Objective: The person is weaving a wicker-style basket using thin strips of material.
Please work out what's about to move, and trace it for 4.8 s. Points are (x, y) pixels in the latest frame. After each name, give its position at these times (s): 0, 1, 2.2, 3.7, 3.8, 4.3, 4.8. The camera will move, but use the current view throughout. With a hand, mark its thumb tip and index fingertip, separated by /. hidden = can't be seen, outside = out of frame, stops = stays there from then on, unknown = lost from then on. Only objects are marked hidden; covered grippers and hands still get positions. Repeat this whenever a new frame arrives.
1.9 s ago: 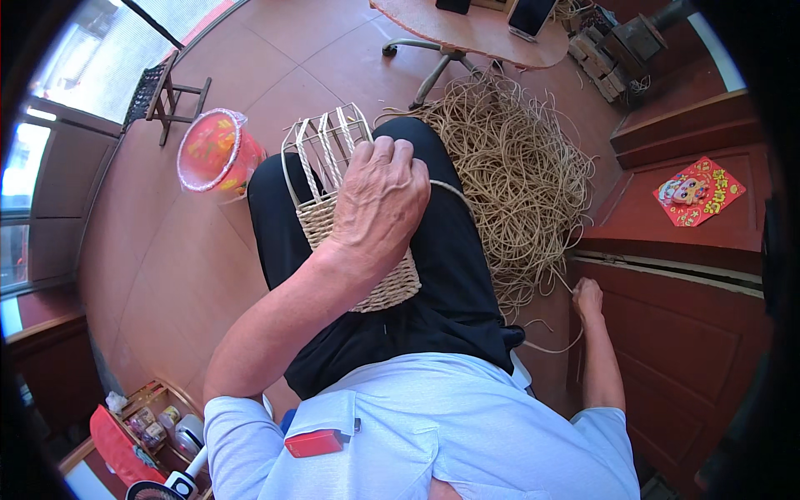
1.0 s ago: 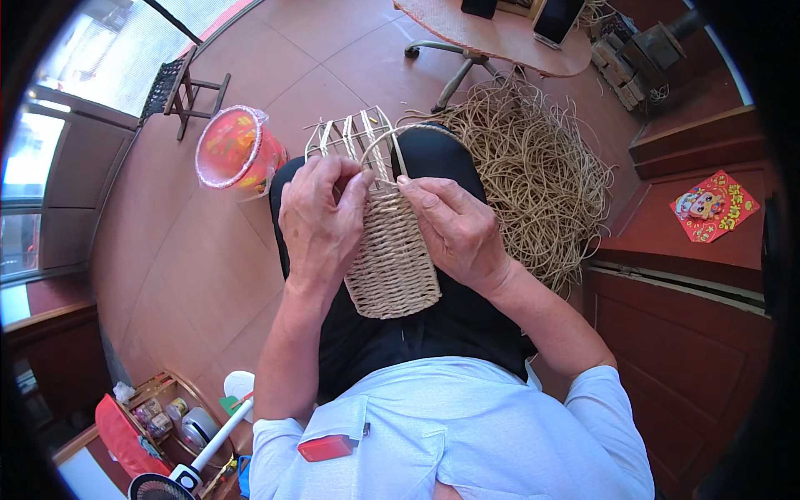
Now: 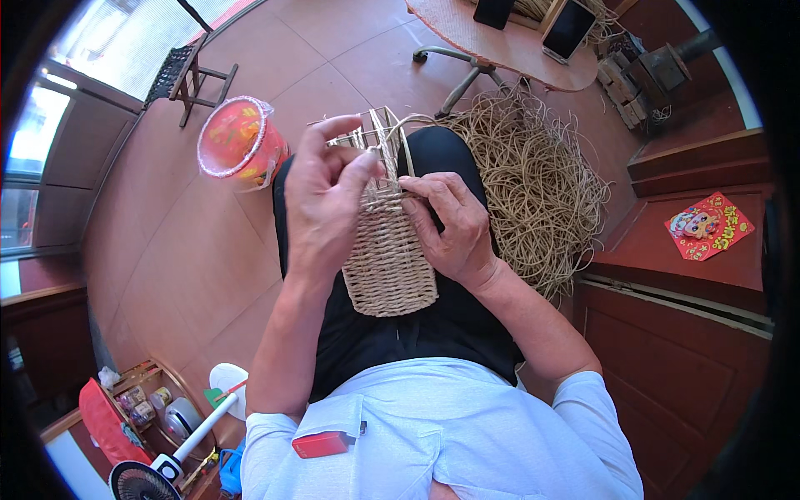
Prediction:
partly woven wicker basket: (382, 222) (379, 220) (376, 215) (375, 221) (374, 220) (370, 217) (377, 207)
long twisted weaving cord: (395, 129) (323, 190) (345, 109) (320, 198) (311, 190) (310, 188) (237, 211)
left hand: (371, 155)/(355, 124) (280, 202)/(281, 186) (328, 152)/(308, 109) (285, 205)/(290, 183) (280, 195)/(284, 178) (276, 186)/(283, 173) (128, 241)/(129, 246)
right hand: (411, 200)/(410, 181) (416, 200)/(413, 189) (368, 233)/(366, 188) (369, 222)/(369, 200) (368, 222)/(367, 200) (333, 208)/(346, 203) (339, 214)/(351, 213)

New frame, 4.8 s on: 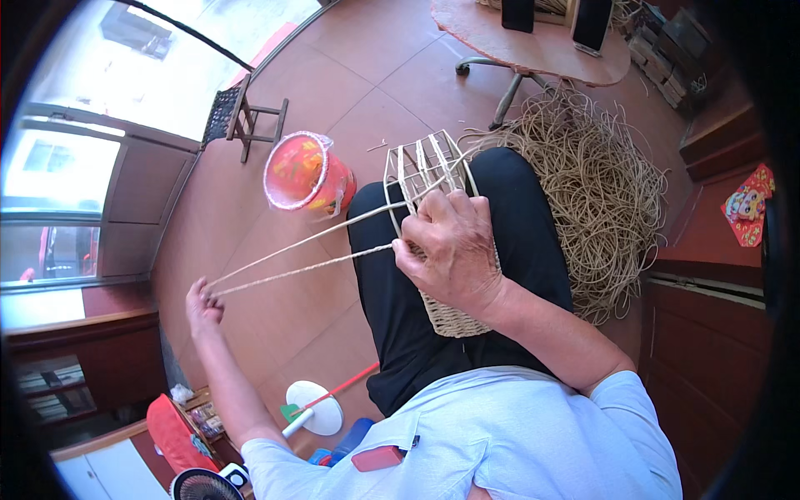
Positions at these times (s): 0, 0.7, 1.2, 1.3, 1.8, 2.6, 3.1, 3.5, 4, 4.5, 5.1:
long twisted weaving cord: (306, 240) (343, 227) (345, 233) (367, 214) (291, 260) (351, 260) (354, 264) (353, 265) (375, 222) (412, 180) (387, 199)
left hand: (200, 275)/(201, 279) (283, 254)/(289, 265) (255, 252)/(250, 238) (325, 226)/(327, 210) (230, 301)/(230, 305) (403, 256)/(406, 251) (394, 254)/(409, 233) (396, 243)/(411, 233) (394, 245)/(390, 238) (422, 231)/(418, 226) (437, 233)/(431, 226)
right hand: (406, 244)/(418, 243) (410, 258)/(423, 260) (408, 259)/(418, 260) (406, 260)/(417, 259) (401, 257)/(412, 258) (405, 248)/(420, 246) (421, 240)/(414, 227) (424, 236)/(423, 227) (455, 241)/(466, 236) (492, 146)/(491, 133) (432, 194)/(416, 159)

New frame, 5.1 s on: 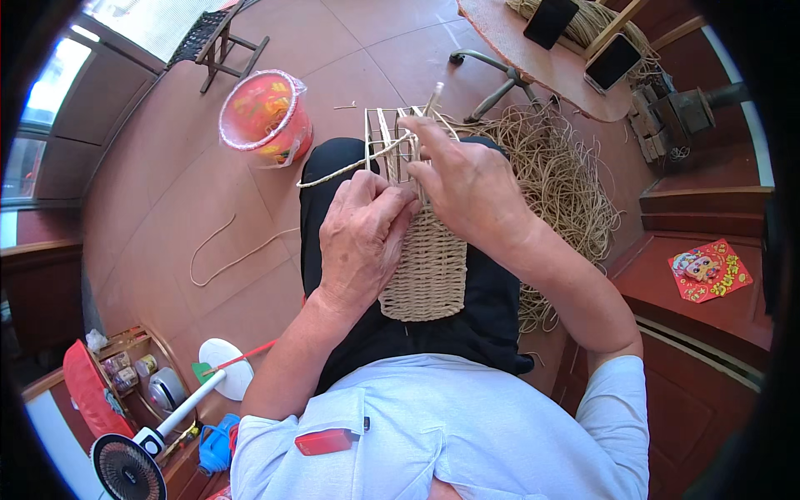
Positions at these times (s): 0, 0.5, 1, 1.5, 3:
long twisted weaving cord: (369, 159) (363, 161) (436, 154) (436, 175) (565, 204)
left hand: (411, 208)/(407, 199) (412, 215)/(409, 204) (427, 227)/(453, 196) (441, 219)/(459, 200) (452, 217)/(453, 202)
right hand: (418, 167)/(412, 126) (427, 185)/(426, 133) (470, 170)/(480, 157) (470, 191)/(470, 175) (677, 243)/(683, 244)

